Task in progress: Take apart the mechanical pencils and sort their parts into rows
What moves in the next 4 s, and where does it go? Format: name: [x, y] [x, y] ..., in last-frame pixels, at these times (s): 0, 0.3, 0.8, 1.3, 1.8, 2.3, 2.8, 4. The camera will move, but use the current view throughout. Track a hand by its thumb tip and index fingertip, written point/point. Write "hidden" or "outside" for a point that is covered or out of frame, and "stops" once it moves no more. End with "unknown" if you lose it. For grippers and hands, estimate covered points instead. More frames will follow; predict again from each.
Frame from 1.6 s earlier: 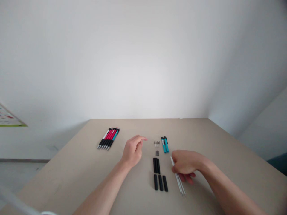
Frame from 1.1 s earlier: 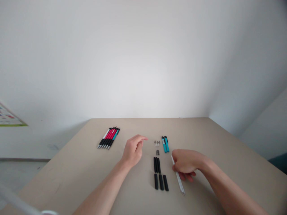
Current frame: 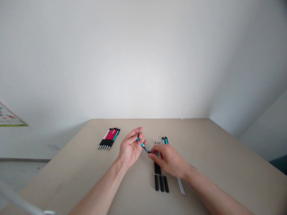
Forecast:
teal pencil barrel: [143, 146] [149, 138] [156, 138] [164, 129] [174, 141] [173, 145] [172, 146] hidden
left hand: [140, 136]/[142, 128] [143, 133]/[145, 132] [151, 144]/[153, 143] [149, 140]/[149, 140] [150, 141]/[150, 142] [149, 145]/[152, 148] [150, 147]/[152, 148] [154, 146]/[154, 140]
right hand: [151, 154]/[152, 157] [158, 140]/[158, 145] [165, 132]/[164, 135] [174, 127]/[173, 128] [174, 131]/[171, 131] [173, 136]/[170, 137] [171, 137]/[169, 138] [158, 141]/[157, 144]

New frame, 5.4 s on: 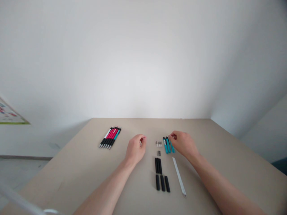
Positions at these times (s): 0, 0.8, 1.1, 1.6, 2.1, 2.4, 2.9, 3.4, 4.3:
teal mechanical pencil: [116, 138] [116, 138] [116, 138] [117, 136] [118, 135] [123, 137] [126, 134] [146, 150] [149, 146]
black rubber grip sleeve: [112, 143] [112, 143] [112, 143] hidden hidden hidden hidden [138, 157] [154, 144]
silver cone pencil tip: [110, 148] [110, 148] [110, 148] [110, 148] hidden hidden hidden [133, 162] hidden
left hand: [145, 139]/[147, 139] [141, 140]/[144, 139] [138, 140]/[140, 138] [130, 140]/[125, 136] [127, 138]/[121, 136] [121, 139]/[122, 137] [128, 133]/[129, 133] [149, 139]/[153, 139] [153, 146]/[157, 144]
right hand: [170, 136]/[170, 140] [172, 137]/[170, 138] [168, 137]/[163, 137] [167, 137]/[162, 137] [169, 135]/[164, 135] [169, 134]/[164, 135] [168, 133]/[165, 133] [159, 142]/[154, 139] [158, 142]/[161, 148]

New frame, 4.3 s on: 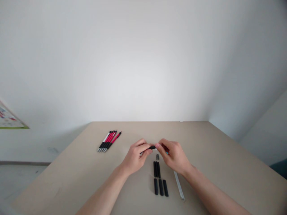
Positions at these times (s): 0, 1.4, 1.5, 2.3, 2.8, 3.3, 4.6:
teal mechanical pencil: [147, 150] [147, 151] [147, 151] [146, 151] [143, 157] [139, 152] [138, 151]
black rubber grip sleeve: [152, 148] [153, 149] [153, 149] [153, 148] [152, 149] [145, 141] [143, 140]
left hand: [151, 149]/[155, 147] [153, 153]/[152, 152] [152, 151]/[152, 152] [150, 147]/[152, 154] [152, 146]/[153, 154] [147, 138]/[151, 141] [144, 136]/[148, 140]
right hand: [156, 145]/[160, 152] [158, 146]/[164, 154] [158, 145]/[164, 153] [156, 146]/[155, 149] [158, 144]/[155, 145] [154, 142]/[153, 144] [157, 149]/[151, 149]

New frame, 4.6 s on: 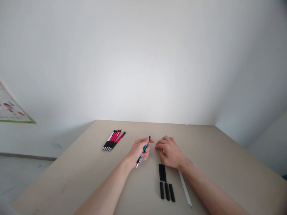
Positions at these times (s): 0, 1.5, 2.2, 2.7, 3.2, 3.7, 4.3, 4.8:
teal mechanical pencil: [143, 152] [145, 148] [145, 148] [145, 148] [145, 148] [151, 148] [151, 151] [151, 151]
black rubber grip sleeve: [148, 141] [150, 138] [149, 137] [149, 137] [149, 137] [157, 147] [159, 149] [161, 149]
left hand: [150, 138]/[154, 141] [151, 140]/[153, 138] [149, 139]/[152, 138] [150, 139]/[152, 137] [150, 139]/[152, 137] [156, 149]/[160, 148] [157, 150]/[156, 154] [158, 151]/[154, 155]
right hand: [162, 151]/[156, 151] [165, 152]/[158, 151] [166, 153]/[159, 153] [167, 154]/[160, 153] [167, 154]/[159, 151] [159, 145]/[161, 149] [160, 146]/[165, 154] [160, 148]/[164, 153]

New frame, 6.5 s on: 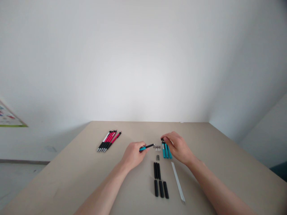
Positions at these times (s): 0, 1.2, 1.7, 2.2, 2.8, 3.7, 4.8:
teal mechanical pencil: [143, 149] [144, 151] [144, 151] [144, 151] [143, 150] [145, 153] [149, 158]
black rubber grip sleeve: [163, 140] [158, 162] [172, 179] [170, 188] [171, 191] [168, 189] [168, 189]
left hand: [148, 149]/[145, 153] [151, 152]/[148, 157] [151, 152]/[147, 157] [151, 152]/[147, 157] [150, 152]/[146, 157] [150, 156]/[145, 160] [152, 161]/[155, 162]
right hand: [165, 138]/[161, 140] [157, 158]/[160, 157] [169, 175]/[171, 173] [168, 181]/[171, 182] [172, 183]/[171, 182] [165, 165]/[163, 167] [164, 158]/[161, 161]

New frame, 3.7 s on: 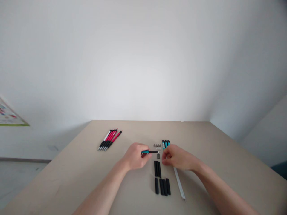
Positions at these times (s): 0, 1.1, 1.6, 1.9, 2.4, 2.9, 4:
teal mechanical pencil: [146, 152] [150, 157] [150, 157] [150, 157] [150, 157] [149, 151] [147, 150]
left hand: [150, 155]/[146, 158] [153, 159]/[155, 160] [153, 160]/[158, 160] [153, 159]/[157, 160] [153, 159]/[157, 160] [154, 152]/[156, 151] [148, 151]/[151, 155]
right hand: [165, 163]/[164, 165] [164, 157]/[162, 160] [163, 157]/[161, 160] [164, 153]/[160, 156] [164, 153]/[158, 155] [157, 145]/[163, 157] [155, 145]/[161, 157]

